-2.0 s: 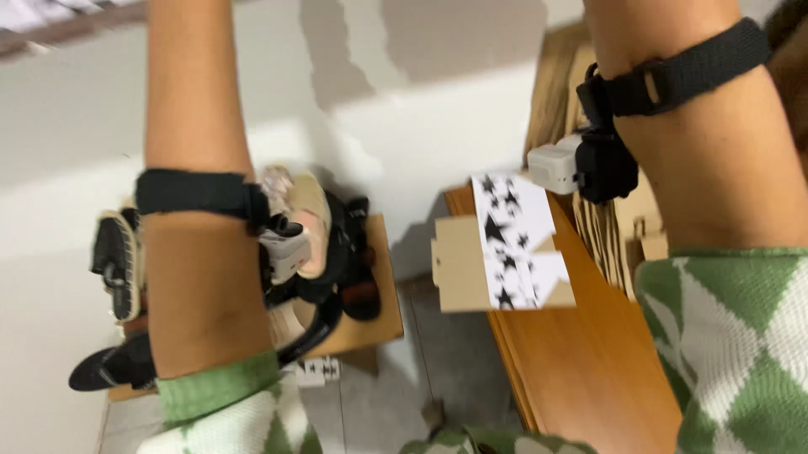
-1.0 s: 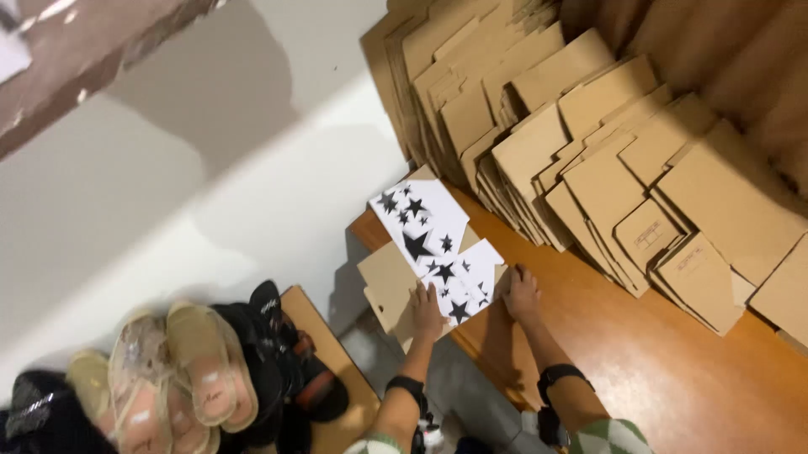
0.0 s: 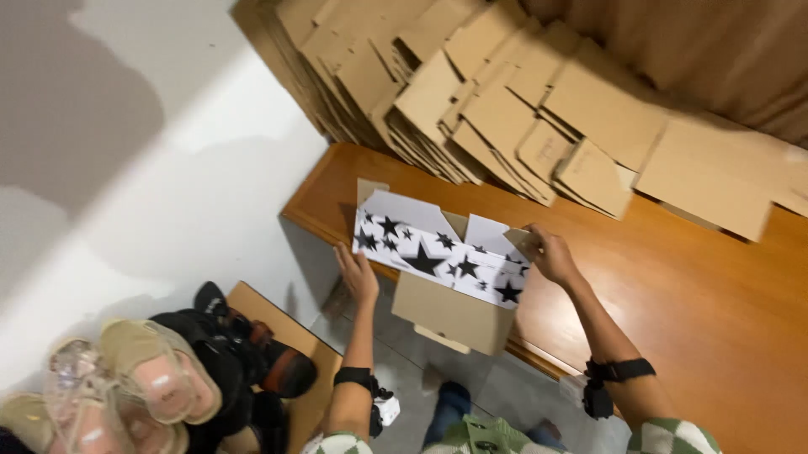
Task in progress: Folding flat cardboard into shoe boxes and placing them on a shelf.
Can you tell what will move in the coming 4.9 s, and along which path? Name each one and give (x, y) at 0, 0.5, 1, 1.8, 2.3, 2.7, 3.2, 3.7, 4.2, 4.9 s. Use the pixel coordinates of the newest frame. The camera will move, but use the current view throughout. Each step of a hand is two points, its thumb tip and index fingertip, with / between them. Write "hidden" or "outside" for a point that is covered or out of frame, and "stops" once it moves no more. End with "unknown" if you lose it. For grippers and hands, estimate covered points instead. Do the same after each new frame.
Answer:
white shoe box with black stars: (439, 262) (583, 305) (798, 357) (783, 320) (752, 320) (760, 316) (780, 321) (777, 322) (781, 326) (784, 327)
left hand: (363, 251)/(342, 242) (447, 252)/(445, 239) (584, 263)/(587, 262) (655, 292)/(655, 267) (642, 303)/(649, 271) (664, 300)/(663, 267) (681, 306)/(673, 264) (675, 295)/(683, 262) (711, 333)/(726, 278) (716, 340)/(735, 307)
right hand: (523, 245)/(524, 235) (745, 328)/(741, 310) outside outside outside outside outside outside outside outside

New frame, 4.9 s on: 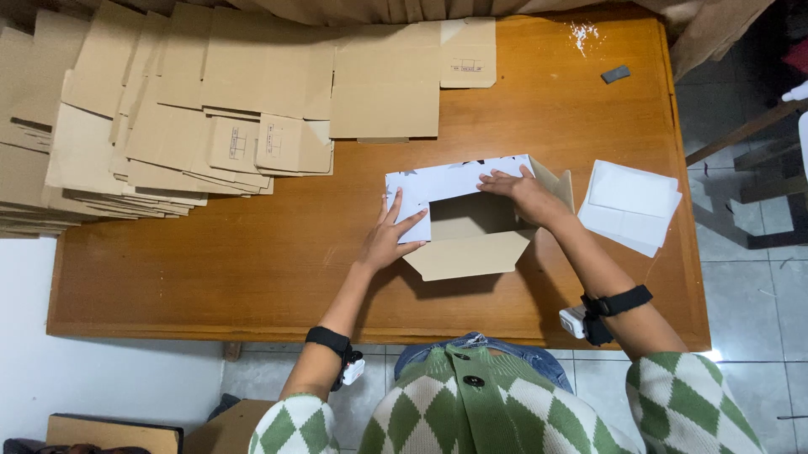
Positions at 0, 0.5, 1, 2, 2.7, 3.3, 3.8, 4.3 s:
left hand: (424, 248)/(426, 214) (417, 238)/(421, 231) (420, 231)/(421, 194) (433, 198)/(427, 163) (437, 200)/(430, 166) (420, 207)/(419, 177) (410, 242)/(404, 214) (401, 227)/(401, 212)
right hand: (520, 196)/(479, 186) (522, 193)/(481, 181) (513, 207)/(472, 192) (509, 220)/(510, 190) (506, 225)/(493, 212) (507, 226)/(494, 212) (522, 219)/(505, 204) (517, 204)/(508, 190)

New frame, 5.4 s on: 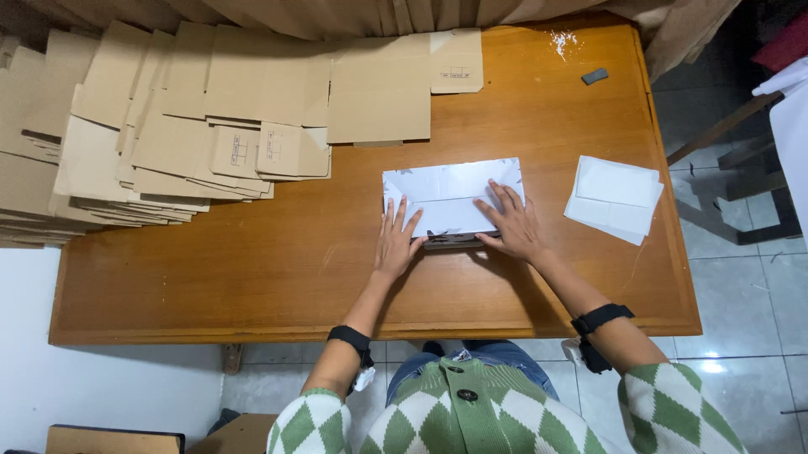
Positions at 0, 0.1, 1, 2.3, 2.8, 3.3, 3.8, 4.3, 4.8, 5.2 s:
white shoe box with black stars: (453, 202) (452, 200) (452, 213) (450, 224) (446, 216) (441, 213) (440, 216) (445, 226) stops
left hand: (427, 238)/(419, 208) (425, 238)/(410, 204) (380, 213)/(379, 199) (381, 193)/(367, 186) (374, 194)/(371, 183) (375, 200)/(370, 177) (382, 196)/(374, 186) (382, 189)/(371, 197) (385, 191)/(373, 194) (372, 188)/(371, 193)
right hand: (478, 236)/(478, 200) (480, 234)/(484, 193) (510, 192)/(524, 181) (514, 155)/(488, 161) (506, 156)/(492, 166) (488, 158)/(480, 152) (483, 162)/(477, 149) (484, 174)/(485, 156) (486, 170)/(481, 170) (482, 176)/(474, 166)

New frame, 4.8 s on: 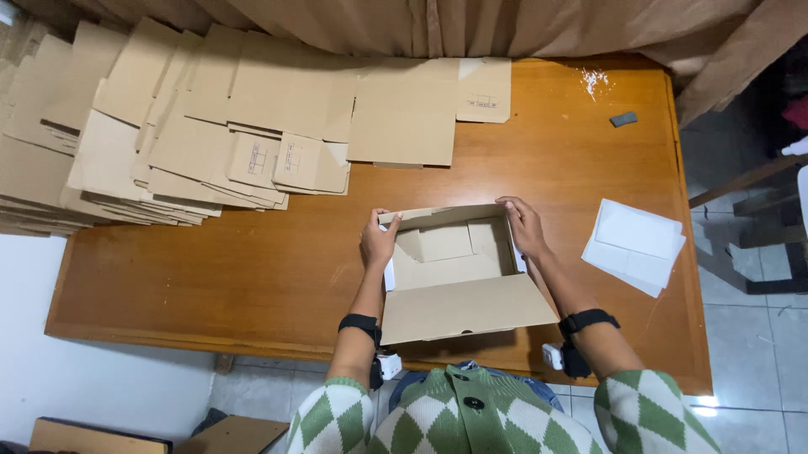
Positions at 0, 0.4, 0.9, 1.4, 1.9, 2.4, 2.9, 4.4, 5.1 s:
white shoe box with black stars: (454, 259) (456, 260) (452, 258) (446, 251) (445, 233) (455, 243) (456, 243) (425, 250) (433, 267)
left hand: (401, 214)/(387, 214) (386, 209)/(385, 213) (387, 217)/(387, 216) (363, 222)/(366, 213) (379, 232)/(381, 207) (378, 243)/(389, 224) (381, 244)/(394, 227) (400, 248)/(379, 221) (434, 273)/(402, 258)
right hand: (505, 204)/(499, 203) (501, 209)/(494, 198) (495, 204)/(495, 192) (511, 249)/(499, 215) (486, 267)/(445, 261) (458, 215)/(448, 204) (456, 211)/(450, 203) (452, 246)/(439, 227) (460, 235)/(448, 230)

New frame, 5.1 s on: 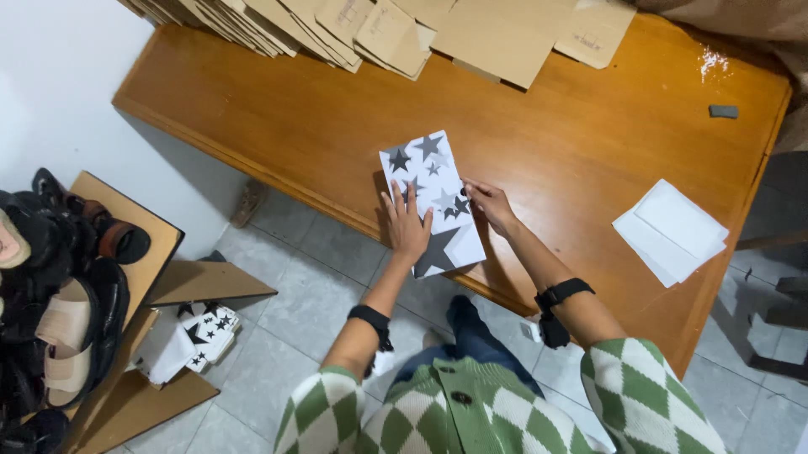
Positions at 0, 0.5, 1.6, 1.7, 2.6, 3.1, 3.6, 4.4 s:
white shoe box with black stars: (432, 204) (434, 211) (423, 186) (420, 180) (189, 152) outside hidden hidden
left hand: (429, 208)/(406, 182) (436, 216)/(411, 190) (411, 198)/(375, 195) (400, 206)/(375, 201) (250, 233)/(188, 196) outside unknown
right hand: (468, 186)/(460, 181) (468, 192)/(467, 189) (468, 172)/(452, 158) (484, 180)/(464, 155) (262, 201)/(217, 123) outside unknown

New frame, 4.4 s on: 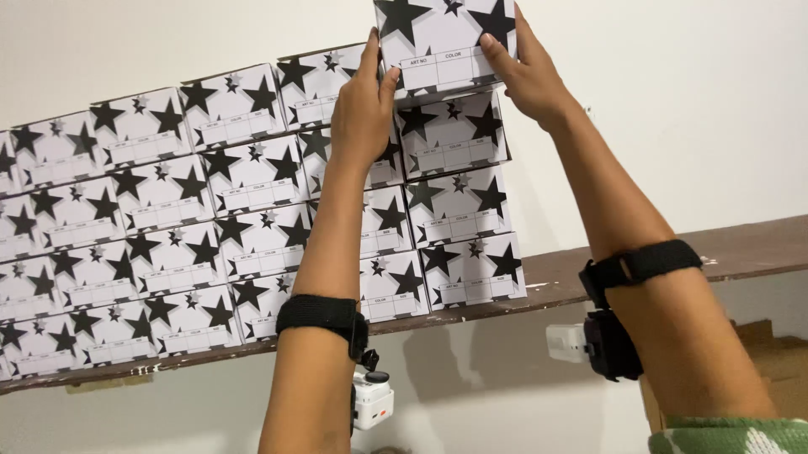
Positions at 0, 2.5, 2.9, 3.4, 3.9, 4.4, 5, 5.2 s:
left hand: (402, 67)/(376, 36) (575, 311)/(573, 285) outside outside outside outside outside outside
right hand: (487, 46)/(503, 4) outside outside outside outside outside outside unknown

